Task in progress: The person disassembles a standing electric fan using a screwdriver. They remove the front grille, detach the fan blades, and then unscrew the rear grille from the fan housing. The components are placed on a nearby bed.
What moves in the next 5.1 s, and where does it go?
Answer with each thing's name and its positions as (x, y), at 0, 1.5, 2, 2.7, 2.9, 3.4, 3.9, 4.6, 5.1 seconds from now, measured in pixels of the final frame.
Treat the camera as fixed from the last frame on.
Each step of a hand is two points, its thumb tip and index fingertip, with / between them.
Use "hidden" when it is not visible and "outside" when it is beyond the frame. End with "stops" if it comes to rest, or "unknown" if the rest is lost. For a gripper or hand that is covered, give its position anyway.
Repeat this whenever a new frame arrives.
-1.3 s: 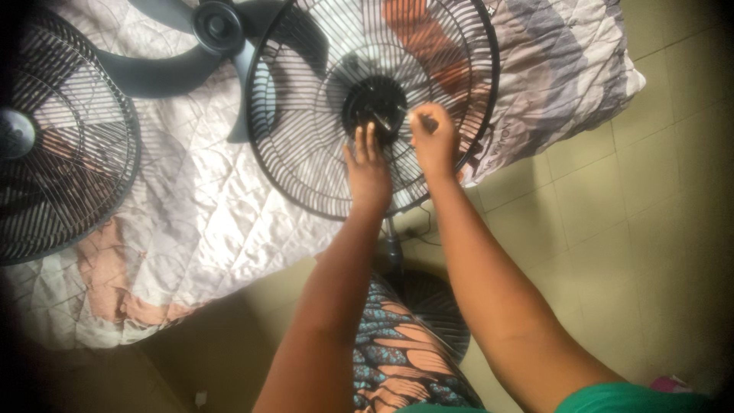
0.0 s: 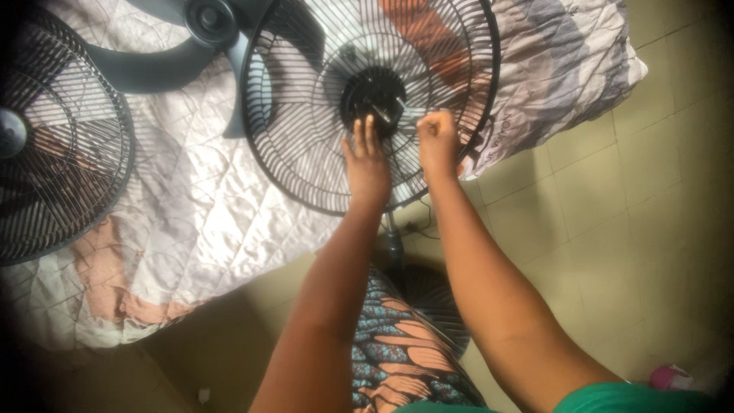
screwdriver with black handle: (415, 112) (423, 118) (423, 118) (417, 117) (420, 122) (424, 115) (387, 116) (435, 135) (447, 199)
left hand: (381, 160)/(373, 131) (383, 161)/(374, 131) (385, 161)/(375, 131) (384, 161)/(375, 132) (384, 161)/(375, 132) (384, 161)/(375, 131) (385, 159)/(377, 127) (391, 174)/(378, 136) (391, 213)/(402, 222)
right hand: (418, 117)/(423, 115) (421, 119)/(428, 112) (420, 120)/(425, 119) (425, 122)/(419, 119) (430, 132)/(425, 125) (395, 132)/(408, 121) (391, 125)/(399, 115) (412, 142)/(414, 141) (428, 206)/(430, 204)

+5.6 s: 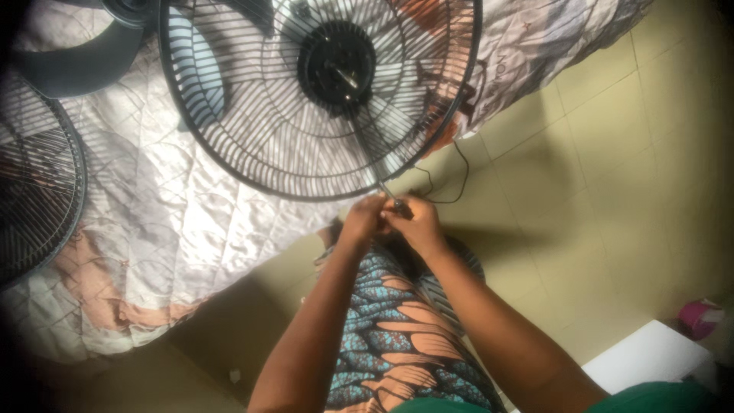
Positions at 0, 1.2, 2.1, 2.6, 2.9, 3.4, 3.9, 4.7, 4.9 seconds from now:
screwdriver with black handle: (395, 202) (709, 200) (697, 296) (645, 335) (656, 352) (666, 408) outside outside outside
left hand: (380, 195)/(389, 204) (158, 352)/(193, 389) outside (123, 380)/outside (185, 324)/(200, 328) (303, 298)/(310, 296) (390, 335)/(400, 336) outside/(363, 397) outside
right hand: (385, 214)/(385, 208) (674, 198)/(651, 213) (657, 291)/(640, 303) (605, 329)/(595, 339) (625, 345)/(612, 349) (640, 395)/(625, 400) outside outside outside

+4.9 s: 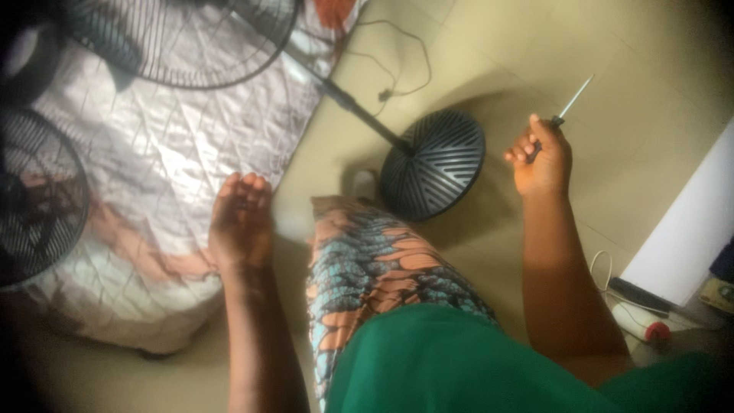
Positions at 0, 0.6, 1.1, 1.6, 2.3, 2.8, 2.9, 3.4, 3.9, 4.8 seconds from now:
screwdriver with black handle: (561, 116) (513, 229) (548, 281) (573, 264) (484, 149) (373, 23) (368, 14) outside outside outside
left hand: (227, 188)/(235, 177) (220, 356)/(227, 343) (260, 387)/(266, 374) (317, 363)/(324, 349) (264, 270)/(272, 249) (152, 146)/(163, 129) (145, 131)/(155, 114) (157, 85)/(170, 78) (167, 53)/(166, 44) (174, 83)/(170, 74)
right hand: (538, 117)/(539, 137) (493, 231)/(498, 247) (527, 281)/(533, 295) (550, 268)/(556, 282) (463, 159)/(471, 176) (353, 42)/(367, 59) (347, 30)/(361, 48) outside outside outside

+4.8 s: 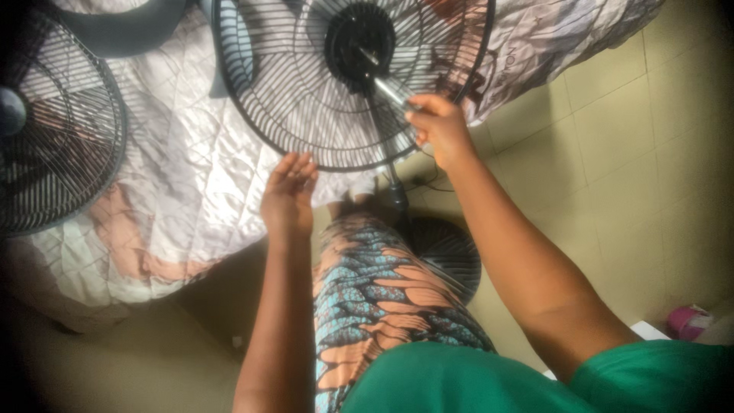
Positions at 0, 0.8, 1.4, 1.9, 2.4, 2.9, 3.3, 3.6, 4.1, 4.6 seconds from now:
screwdriver with black handle: (404, 103) (381, 106) (363, 84) (355, 80) (350, 71) (345, 68) (346, 69) (346, 63) stops
left hand: (296, 175)/(293, 156) (267, 169)/(264, 153) (280, 159)/(263, 141) (279, 158)/(267, 141) (276, 140)/(268, 140) stops
right hand: (409, 117)/(408, 102) (390, 116)/(388, 108) (366, 96)/(366, 85) (357, 85)/(360, 74) (352, 72)/(354, 64) (356, 76)/(356, 69) (346, 66)/(348, 68) (347, 46)/(355, 53) (356, 54)/(362, 53) (346, 54)/(352, 63)

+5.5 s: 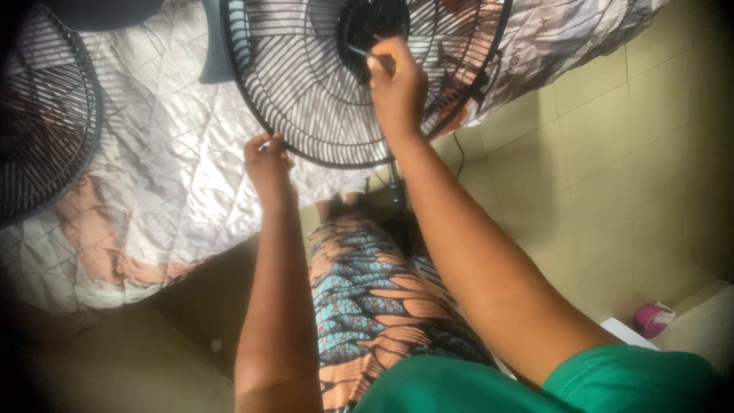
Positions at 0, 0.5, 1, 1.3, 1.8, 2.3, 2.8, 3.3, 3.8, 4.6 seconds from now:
left hand: (279, 137)/(272, 134) (278, 137)/(270, 135) (333, 121)/(324, 116) (352, 97)/(340, 71) (361, 99)/(341, 65) stops
right hand: (369, 58)/(375, 57) (380, 50)/(384, 53) (387, 54)/(387, 56) (373, 51)/(380, 52) (381, 50)/(385, 52) (380, 45)/(385, 48) (385, 45)/(385, 47) (384, 49)/(385, 50) (392, 47)/(391, 47) (382, 55)/(383, 57)

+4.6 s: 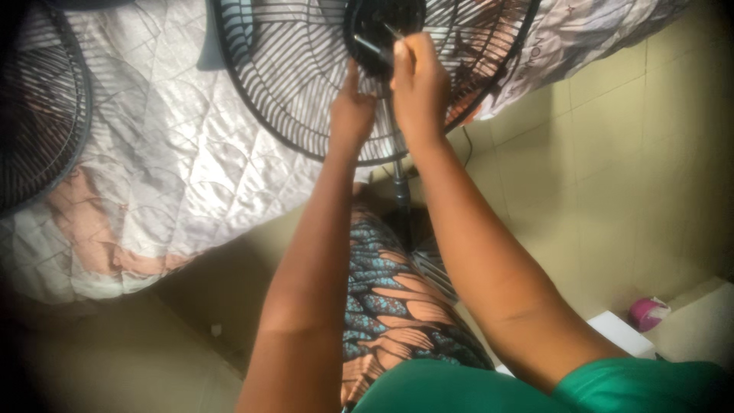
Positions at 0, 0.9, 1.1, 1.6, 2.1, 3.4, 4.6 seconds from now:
screwdriver with black handle: (381, 52) (378, 61) (381, 64) (376, 51) (379, 57) (385, 38) (404, 44)
left hand: (370, 99)/(349, 62) (371, 95)/(347, 58) (370, 96)/(347, 60) (371, 91)/(349, 58) (370, 88)/(349, 57) (372, 70)/(357, 61) (366, 58)/(359, 55)
right hand: (398, 50)/(399, 53) (387, 66)/(391, 60) (400, 64)/(393, 59) (383, 40)/(387, 42) (396, 55)/(397, 55) (399, 32)/(405, 26) (421, 60)/(420, 50)

